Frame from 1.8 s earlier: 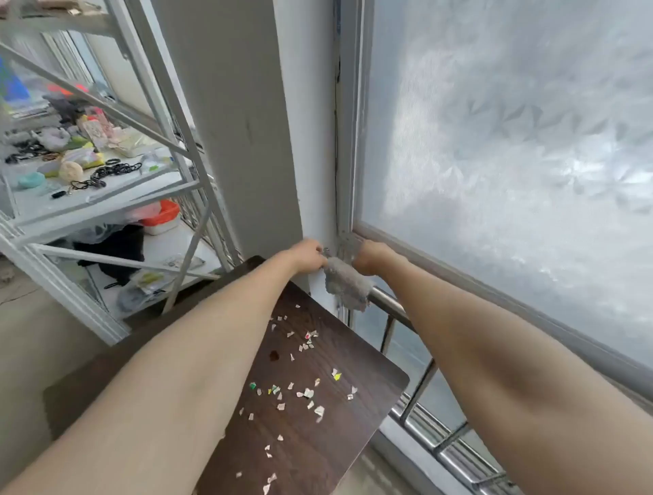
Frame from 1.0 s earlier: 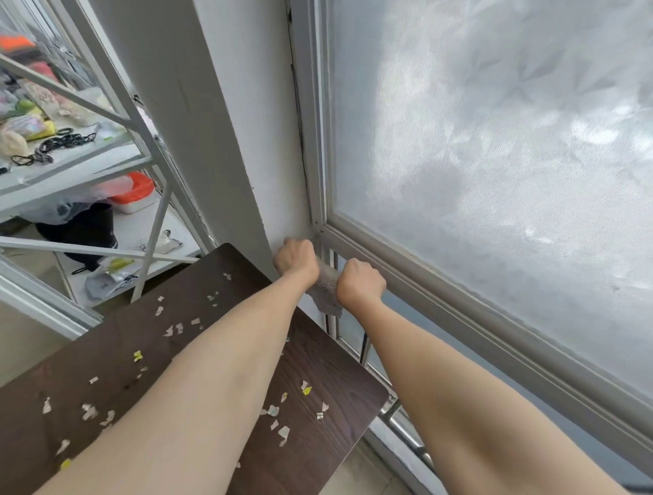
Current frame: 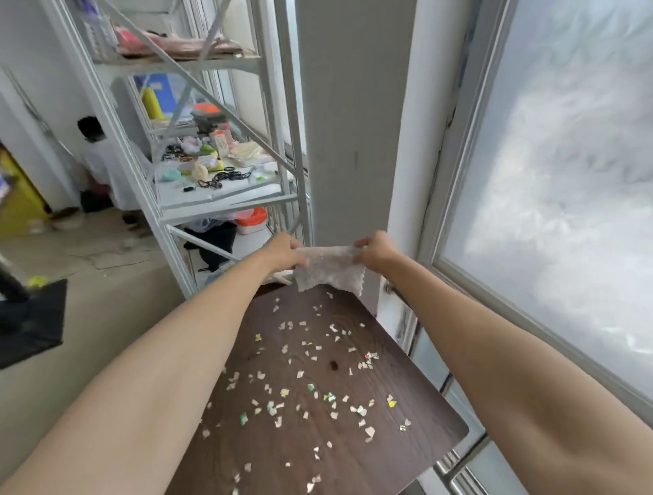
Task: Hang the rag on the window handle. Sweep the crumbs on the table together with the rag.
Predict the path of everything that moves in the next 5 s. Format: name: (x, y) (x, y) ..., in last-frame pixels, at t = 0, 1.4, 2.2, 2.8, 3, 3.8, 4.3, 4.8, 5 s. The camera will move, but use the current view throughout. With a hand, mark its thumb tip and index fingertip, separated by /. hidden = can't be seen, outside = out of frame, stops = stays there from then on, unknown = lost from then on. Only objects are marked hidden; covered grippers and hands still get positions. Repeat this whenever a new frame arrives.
small grey-white rag: (330, 268) (258, 252) (280, 301) (320, 323) (329, 314) (340, 316) (300, 313) (317, 287) (294, 305)
white and colored paper crumbs: (306, 388) (306, 388) (306, 388) (306, 388) (306, 388) (306, 388) (294, 383) stops
left hand: (305, 268)/(307, 253) (234, 252)/(239, 250) (264, 294)/(267, 277) (307, 314)/(301, 309) (300, 316)/(297, 312) (242, 330)/(243, 318) stops
right hand: (354, 258)/(359, 247) (296, 251)/(278, 248) (271, 296)/(278, 300) (319, 320)/(320, 321) (332, 309)/(330, 309) (347, 325)/(348, 320) (316, 321)/(312, 316) (324, 294)/(325, 287) (307, 311)/(301, 303)

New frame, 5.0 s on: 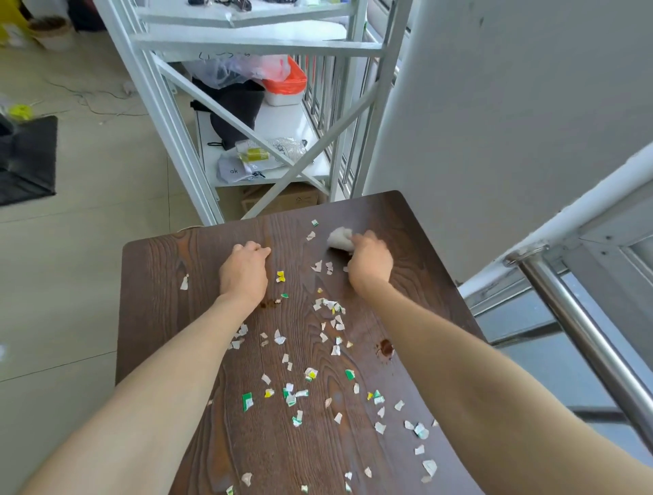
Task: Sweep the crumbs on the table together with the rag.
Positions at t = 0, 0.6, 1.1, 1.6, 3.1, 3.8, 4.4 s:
small grey-white rag: (343, 241) (318, 241) (296, 230) (272, 332) (180, 264) (211, 415) (305, 309)
white and colored paper crumbs: (321, 362) (311, 359) (310, 347) (295, 379) (261, 388) (300, 359) (278, 369)
left hand: (256, 263)/(265, 244) (250, 264)/(264, 244) (248, 258)/(263, 238) (238, 260)/(260, 240) (149, 345)/(153, 317) (145, 353)/(150, 319) (199, 351)/(214, 323)
right hand: (361, 256)/(353, 240) (340, 249)/(330, 240) (314, 239)/(302, 226) (296, 322)/(275, 318) (203, 268)/(195, 257) (233, 385)/(206, 400) (333, 321)/(312, 303)

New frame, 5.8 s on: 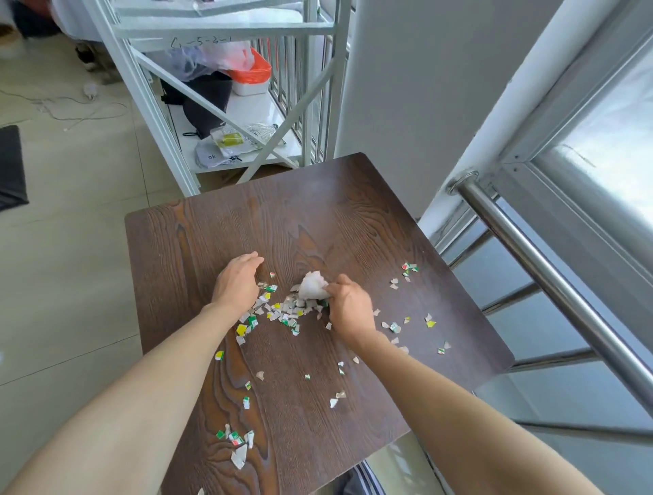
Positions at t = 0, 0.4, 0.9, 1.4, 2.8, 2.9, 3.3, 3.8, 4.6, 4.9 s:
small grey-white rag: (315, 287) (346, 262) (357, 243) (357, 237) (395, 245) (416, 243) (382, 270) (393, 276) (435, 302) (414, 321)
white and colored paper crumbs: (289, 311) (289, 313) (288, 313) (288, 313) (302, 318) (305, 317) (310, 318) (327, 318) (337, 318) (340, 319)
left hand: (240, 276)/(257, 252) (239, 276)/(257, 249) (240, 276)/(257, 250) (240, 275)/(257, 249) (292, 262)/(301, 252) (311, 263)/(321, 251) (321, 266)/(336, 254) (317, 267)/(337, 252) (327, 280)/(351, 263) (326, 279)/(351, 262)
right hand: (342, 300)/(328, 295) (356, 266)/(354, 269) (366, 243)/(370, 228) (359, 258)/(368, 245) (415, 251)/(402, 241) (438, 255)/(424, 241) (399, 293)/(390, 274) (412, 285)/(403, 272) (452, 319)/(443, 296) (421, 353)/(423, 322)

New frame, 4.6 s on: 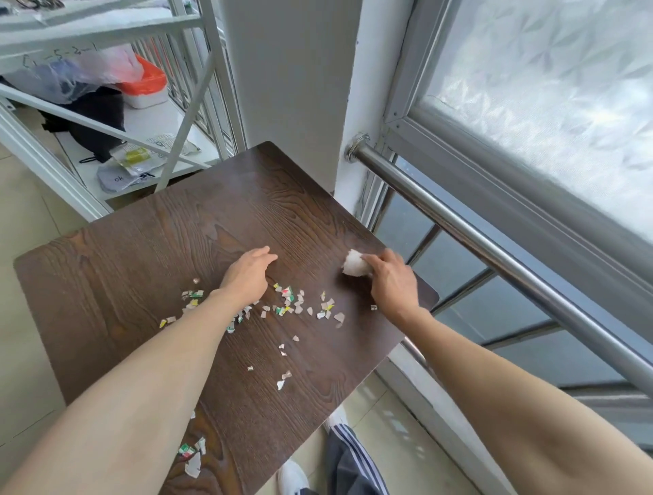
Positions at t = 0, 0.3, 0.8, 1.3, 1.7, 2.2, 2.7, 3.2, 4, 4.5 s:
small grey-white rag: (358, 264) (342, 287) (258, 304) (289, 272) (224, 294) (270, 263) (273, 262) (232, 278) (264, 253) (249, 228)
white and colored paper crumbs: (270, 305) (272, 306) (233, 320) (226, 315) (199, 323) (208, 321) stops
left hand: (251, 271)/(274, 250) (251, 270)/(274, 248) (243, 273)/(272, 256) (139, 304)/(152, 279) (119, 321)/(134, 291) (115, 324)/(133, 290) (113, 323)/(131, 290) (115, 324)/(132, 289) stops
right hand: (375, 276)/(364, 257) (354, 314)/(350, 286) (264, 335)/(268, 306) (282, 308)/(295, 282) (234, 323)/(228, 290) (269, 267)/(274, 258) (284, 265)/(282, 251) (244, 283)/(232, 271) (266, 254)/(270, 241) (253, 243)/(255, 229)

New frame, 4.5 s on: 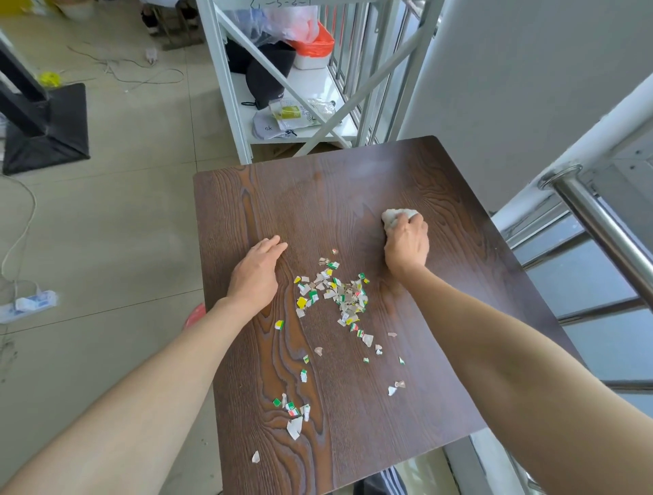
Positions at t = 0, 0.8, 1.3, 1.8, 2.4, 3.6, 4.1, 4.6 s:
small grey-white rag: (399, 219) (404, 258) (340, 280) (393, 306) (434, 336) (286, 371) (271, 467) (270, 340)
white and colored paper crumbs: (337, 293) (335, 301) (325, 310) (324, 309) (327, 316) (320, 324) (314, 329) (318, 318)
left hand: (264, 263)/(281, 236) (255, 271)/(273, 249) (239, 289)/(258, 260) (238, 318)/(254, 285) (233, 345)/(252, 313) (223, 374)/(249, 335) (211, 374)/(243, 342) (208, 370)/(237, 335)
right hand: (399, 237)/(403, 223) (416, 270)/(407, 252) (356, 294)/(344, 278) (394, 331)/(393, 305) (446, 349)/(439, 323) (298, 369)/(307, 355) (286, 460)/(296, 437) (278, 341)/(288, 328)

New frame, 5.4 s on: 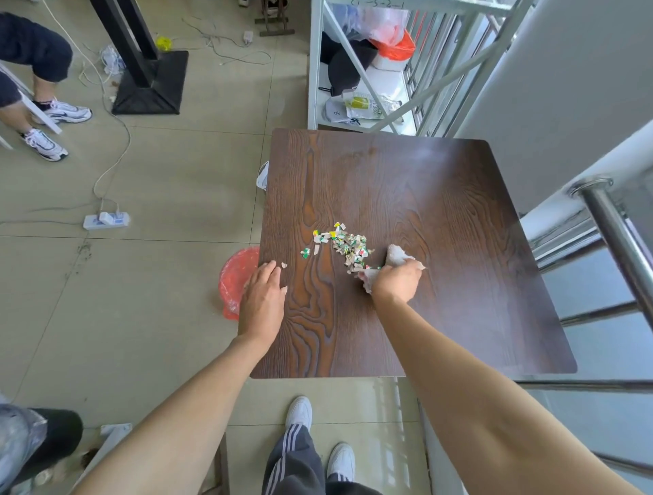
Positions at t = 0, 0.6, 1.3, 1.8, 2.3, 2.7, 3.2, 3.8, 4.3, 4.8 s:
small grey-white rag: (392, 265) (334, 231) (416, 236) (330, 215) (403, 221) (407, 224) (416, 216) (328, 228) (329, 198) (343, 204)
white and colored paper crumbs: (347, 247) (309, 238) stops
right hand: (394, 270)/(405, 264) (343, 234)/(335, 219) (419, 244)/(421, 233) (344, 222)/(337, 206) (411, 217)/(413, 225) (422, 225)/(422, 223) (417, 237)/(426, 226) (340, 248)/(339, 236) (341, 204)/(341, 200) (357, 207)/(351, 196)

